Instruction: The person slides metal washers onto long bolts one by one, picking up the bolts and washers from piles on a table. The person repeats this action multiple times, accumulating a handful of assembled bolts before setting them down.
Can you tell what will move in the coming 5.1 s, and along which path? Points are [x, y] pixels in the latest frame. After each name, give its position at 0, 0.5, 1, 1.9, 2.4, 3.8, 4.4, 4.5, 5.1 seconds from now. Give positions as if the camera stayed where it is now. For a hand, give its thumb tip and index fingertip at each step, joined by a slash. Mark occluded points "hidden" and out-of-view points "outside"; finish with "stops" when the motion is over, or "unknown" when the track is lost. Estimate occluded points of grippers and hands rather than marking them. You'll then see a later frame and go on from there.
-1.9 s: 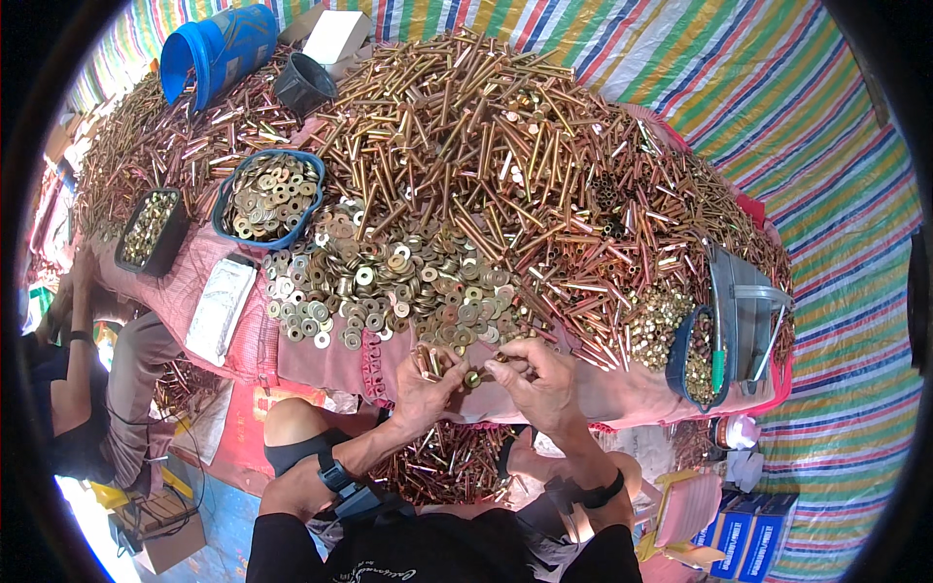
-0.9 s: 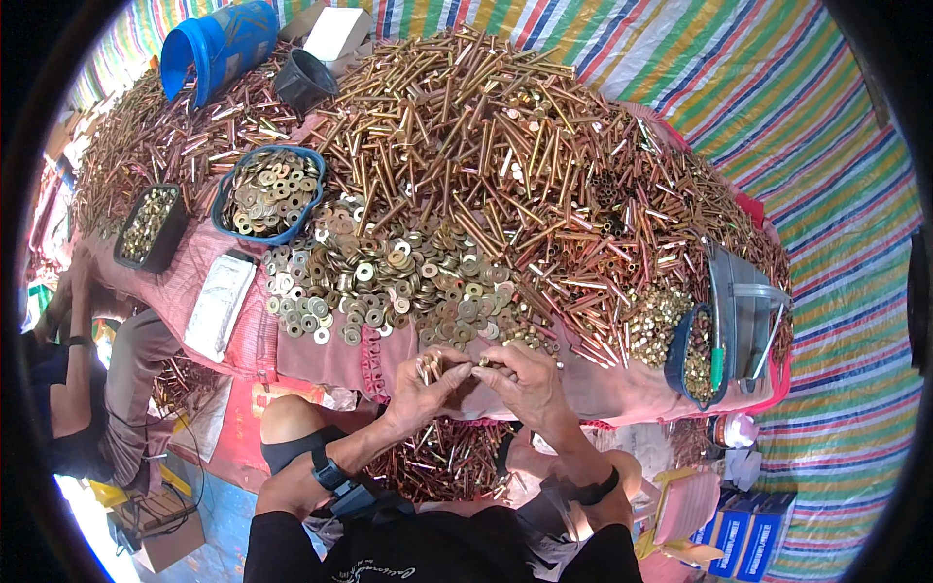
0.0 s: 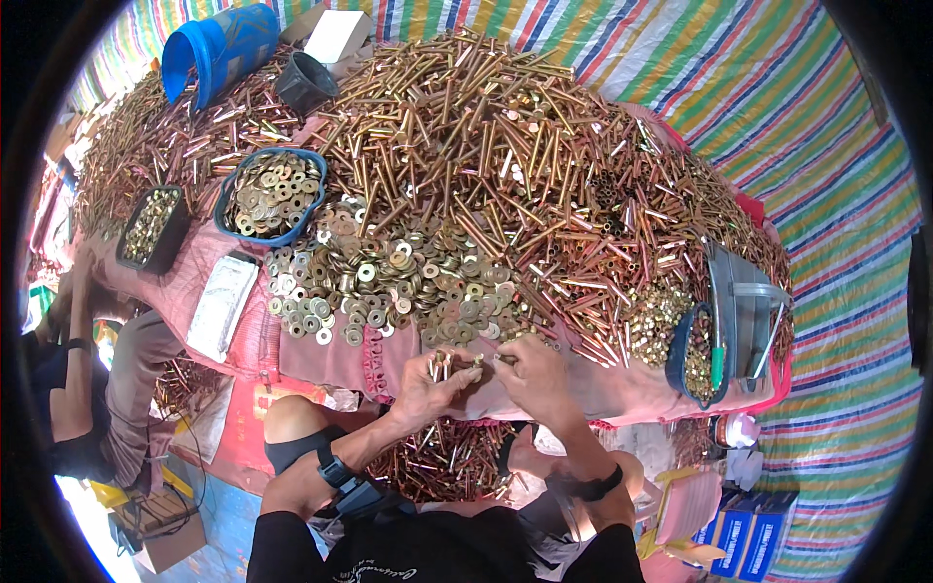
left hand: [473, 373]/[474, 362] [479, 373]/[479, 365] [477, 375]/[478, 365] [478, 376]/[479, 368] [477, 379]/[478, 369] [459, 349]/[456, 342] [467, 355]/[465, 350] [471, 364]/[469, 357] [474, 384]/[471, 371]
right hand: [500, 363]/[502, 349] [509, 354]/[497, 335] [491, 374]/[487, 357] [482, 374]/[490, 358] [475, 379]/[487, 356] [501, 420]/[508, 414] [549, 391]/[561, 390] [547, 392]/[560, 390] [538, 387]/[550, 376]

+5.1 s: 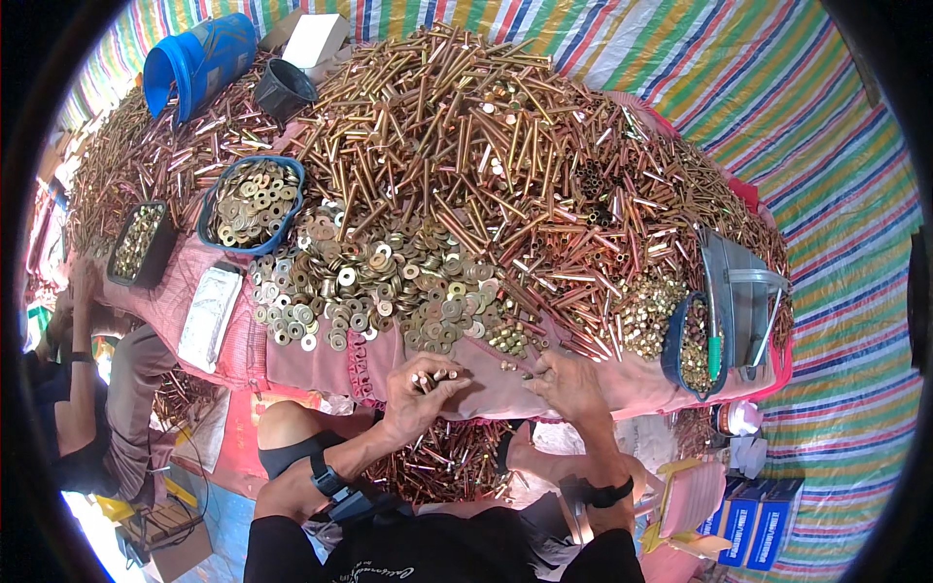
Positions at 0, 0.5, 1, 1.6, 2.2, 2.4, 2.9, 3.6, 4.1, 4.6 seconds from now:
bunch of long bolts: [429, 382] [429, 386] [428, 385] [429, 387] [438, 389] [436, 389] [441, 392] [439, 392] [444, 385] [458, 381]
flat metal washer: hidden hidden hidden hidden hidden hidden hidden hidden [512, 356] [491, 373]
left hand: [462, 384]/[457, 372] [462, 389]/[460, 374] [459, 387]/[459, 373] [459, 387]/[459, 373] [454, 388]/[465, 375] [452, 388]/[464, 372] [456, 392]/[466, 375] [455, 394]/[467, 375] [477, 391]/[479, 383] [490, 386]/[490, 377]
right hand: [529, 385]/[541, 373] [527, 381]/[538, 374] [531, 377]/[534, 365] [508, 378]/[510, 365] [525, 359]/[531, 345] [537, 348]/[550, 328] [494, 344]/[498, 329] [509, 355]/[510, 338] [510, 359]/[509, 358] [525, 348]/[526, 351]

